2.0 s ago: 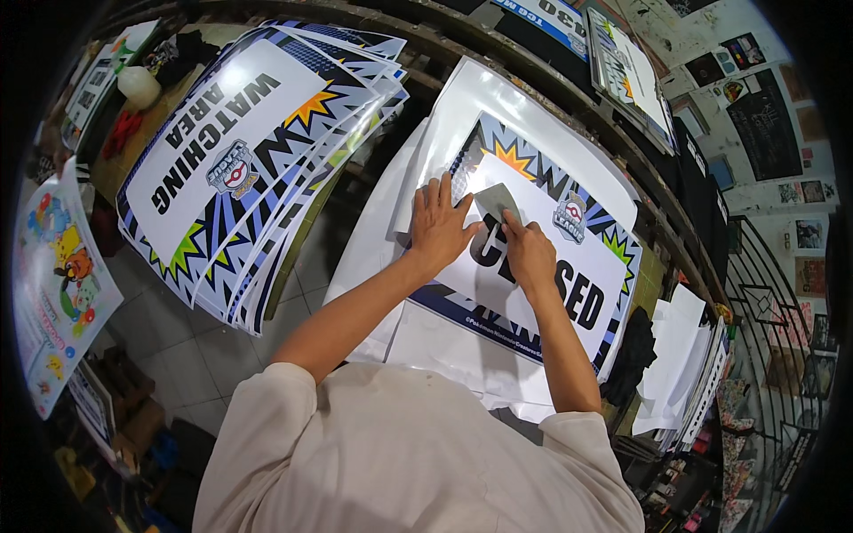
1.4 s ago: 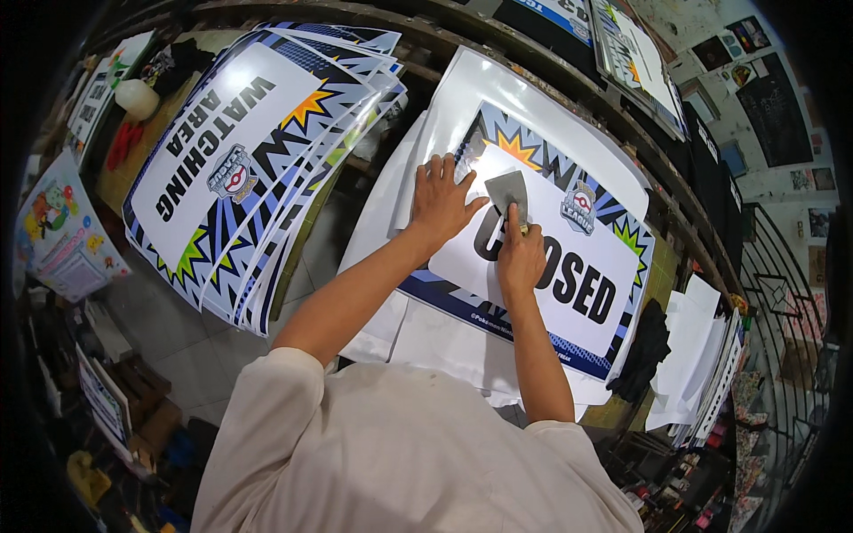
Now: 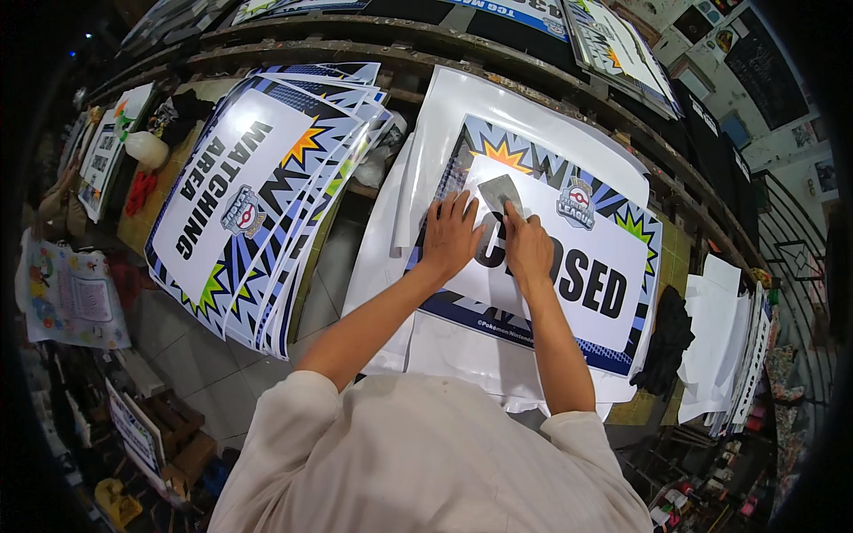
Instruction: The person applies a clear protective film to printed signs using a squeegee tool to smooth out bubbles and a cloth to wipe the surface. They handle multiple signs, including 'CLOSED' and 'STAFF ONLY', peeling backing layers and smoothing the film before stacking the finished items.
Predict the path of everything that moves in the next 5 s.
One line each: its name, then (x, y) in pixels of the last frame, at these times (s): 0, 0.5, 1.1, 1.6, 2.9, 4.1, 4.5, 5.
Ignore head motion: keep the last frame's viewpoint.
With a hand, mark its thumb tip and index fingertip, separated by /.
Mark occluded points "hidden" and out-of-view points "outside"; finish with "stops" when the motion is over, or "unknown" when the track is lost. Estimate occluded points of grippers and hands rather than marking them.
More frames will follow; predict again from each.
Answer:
metal scraper with pale yellow handle: (504, 200) (499, 171) (492, 159) (496, 137) (532, 215) (484, 215) (471, 207) (465, 203)
left hand: (482, 227)/(475, 202) (487, 230)/(478, 203) (488, 229)/(478, 204) (486, 229)/(477, 203) (480, 159)/(458, 135) (447, 224)/(429, 199) (442, 235)/(421, 209) (447, 249)/(428, 218)
right hand: (510, 223)/(511, 204) (505, 188)/(504, 178) (500, 174)/(500, 168) (505, 155)/(504, 145) (530, 244)/(534, 220) (493, 240)/(491, 217) (478, 229)/(480, 206) (474, 231)/(476, 208)

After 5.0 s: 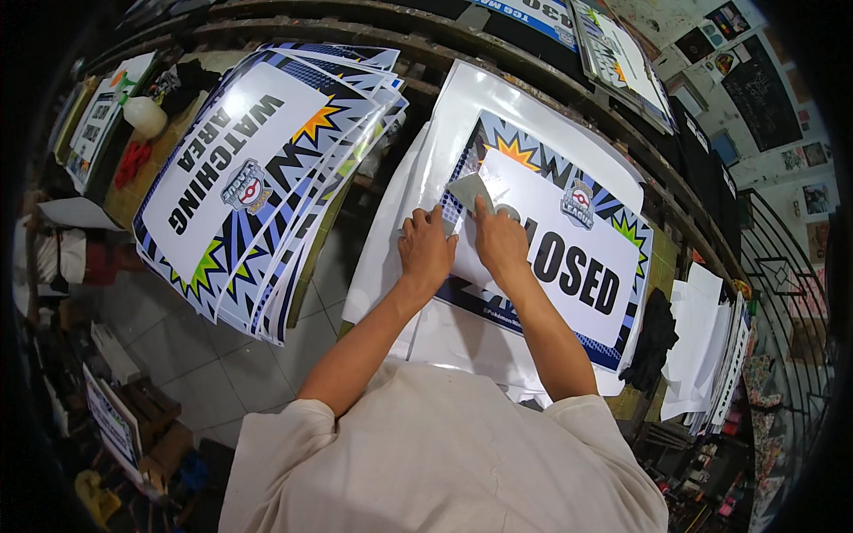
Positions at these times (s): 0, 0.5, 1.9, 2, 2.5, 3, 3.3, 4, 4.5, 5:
metal scraper with pale yellow handle: (473, 196) (473, 196) (495, 145) (492, 142) (499, 143) (499, 132) (489, 123) (633, 382) (553, 288) (474, 223)
left hand: (454, 239)/(437, 208) (462, 248)/(446, 216) (481, 269)/(458, 231) stops
right hand: (481, 223)/(483, 201) (479, 223)/(481, 197) (504, 159)/(505, 152) (501, 156)/(502, 148) (511, 158)/(510, 146) (505, 143)/(506, 138) (495, 127)/(498, 129) (625, 389)/(639, 389) (563, 303)/(561, 277) (493, 224)/(471, 210)

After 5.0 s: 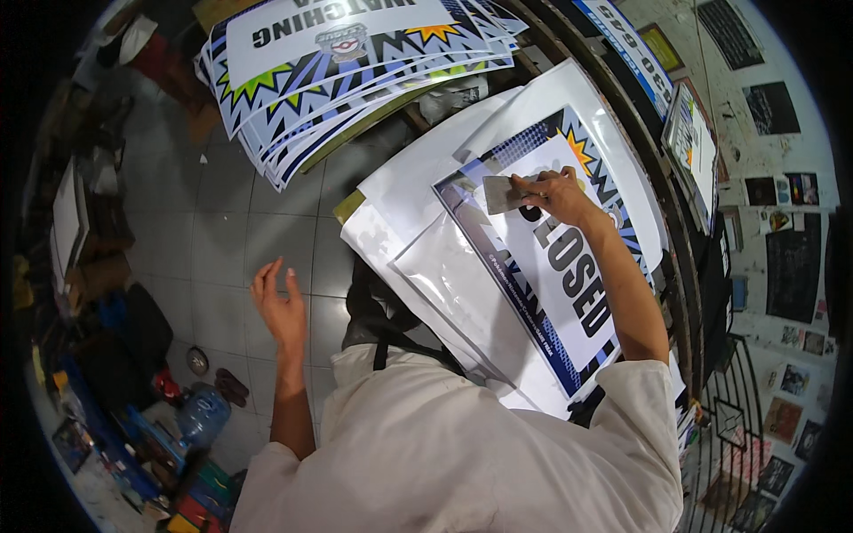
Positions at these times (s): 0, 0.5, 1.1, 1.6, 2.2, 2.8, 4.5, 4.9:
metal scraper with pale yellow handle: (509, 193) (473, 198) (519, 213) (469, 199) (476, 206) (590, 426) hidden hidden
long black cloth: (584, 408) (584, 408) (584, 408) (584, 408) (584, 408) (584, 408) (610, 367) (611, 361)
left hand: (291, 273)/(281, 260) (297, 284)/(283, 271) (279, 298)/(267, 287) (281, 296)/(268, 285) (286, 295)/(271, 283) (430, 232)/(423, 200) (557, 307)/(571, 273) (558, 318)/(573, 286)
right hand: (526, 202)/(513, 181) (498, 204)/(483, 185) (540, 227)/(536, 203) (493, 210)/(487, 187) (498, 222)/(499, 196) (563, 430)/(580, 426) (572, 311)/(579, 315) (582, 312)/(588, 316)

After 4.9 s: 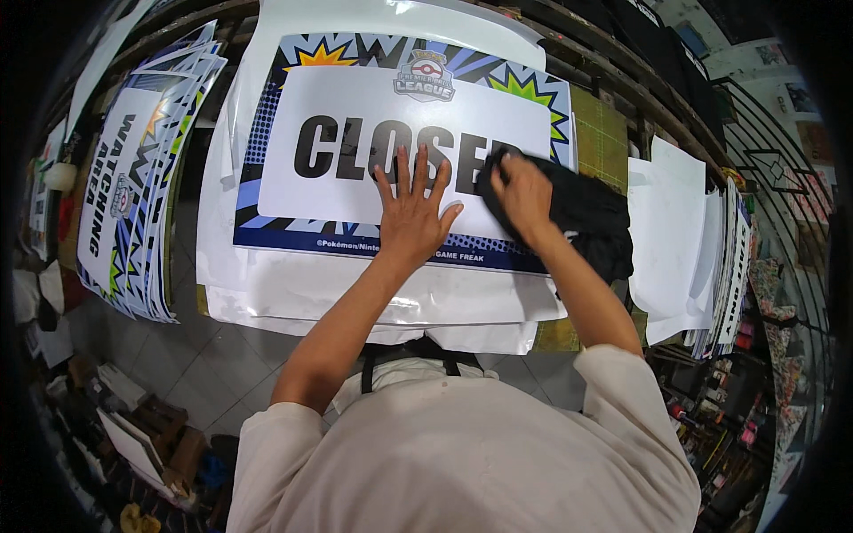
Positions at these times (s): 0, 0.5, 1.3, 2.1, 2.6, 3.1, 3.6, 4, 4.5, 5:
long black cloth: (562, 208) (562, 214) (579, 157) (714, 231) (686, 184) outside (338, 135) (364, 143) (355, 168) (369, 146)
left hand: (459, 206)/(446, 162) (456, 204)/(443, 160) (466, 215)/(451, 165) (486, 211)/(451, 150) (413, 206)/(393, 175) (328, 228)/(313, 207) (290, 204)/(256, 176) (297, 204)/(250, 182) (318, 210)/(258, 183) (324, 208)/(271, 177)
right hand: (496, 172)/(508, 171) (488, 182)/(498, 177) (530, 98)/(551, 90) (827, 221)/(824, 224) unknown

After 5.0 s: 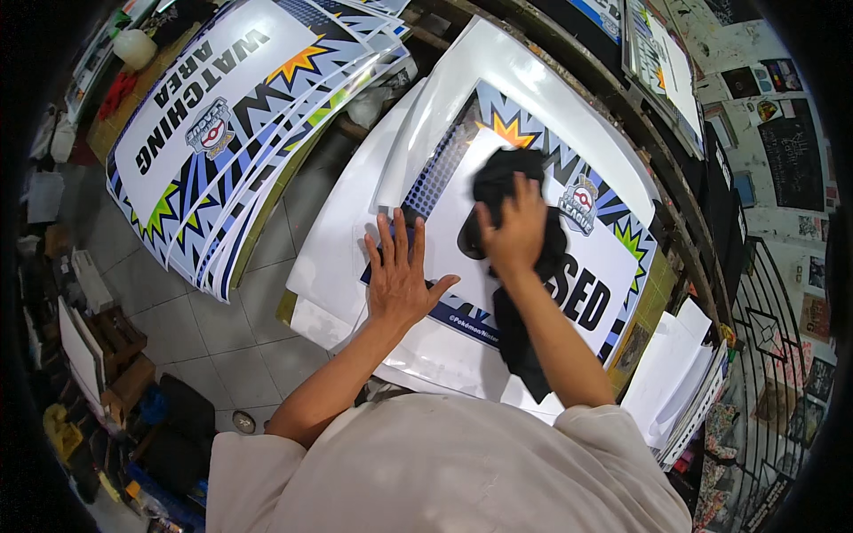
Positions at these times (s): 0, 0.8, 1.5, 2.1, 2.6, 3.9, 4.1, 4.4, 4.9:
long black cloth: (520, 247) (582, 299) (552, 354) (576, 372) (552, 374) stops
CLOSED sign with blue patterned border: (513, 233) (513, 233) (513, 233) (513, 233) (532, 235) (539, 228) (575, 226) (632, 325) (76, 346)
left hand: (452, 275)/(415, 219) (434, 258)/(418, 211) (421, 245)/(400, 198) (421, 230)/(376, 188) (418, 222)/(357, 195) (417, 246)/(399, 228) (507, 276)/(487, 241) (569, 468)/(536, 382) unknown
right hand: (482, 201)/(505, 186) (608, 231)/(622, 232) (558, 319)/(582, 309) (652, 339)/(675, 345) (600, 318)/(629, 319) (599, 311)/(620, 305) (607, 314)/(621, 309) (631, 366)/(639, 361) (575, 363)/(597, 354)

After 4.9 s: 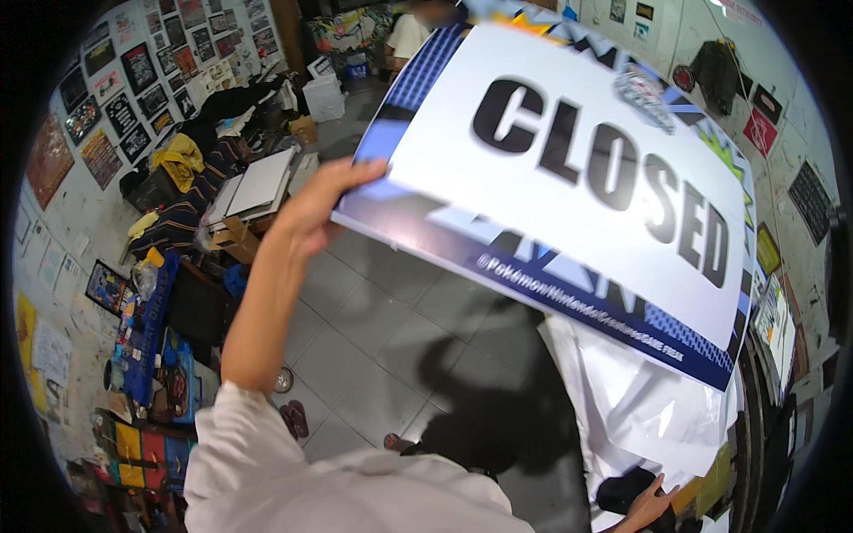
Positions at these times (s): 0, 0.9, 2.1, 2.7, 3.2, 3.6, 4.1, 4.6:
CLOSED sign with blue patterned border: (586, 173) (319, 261) (269, 177) (276, 193) (281, 192) (281, 192) (281, 192) hidden
left hand: (383, 166)/(391, 170) (276, 346)/(279, 346) (265, 213)/(268, 217) (283, 224)/(285, 231) (290, 243)/(293, 252) (273, 278)/(272, 288) (317, 294)/(323, 290) (418, 335)/(431, 334)
right hand: (662, 476)/(672, 487) (369, 273)/(371, 271) (300, 164)/(302, 165) (303, 184)/(305, 186) (320, 192)/(329, 189) (313, 248)/(317, 256) (314, 362)/(313, 376) (361, 451)/(357, 454)

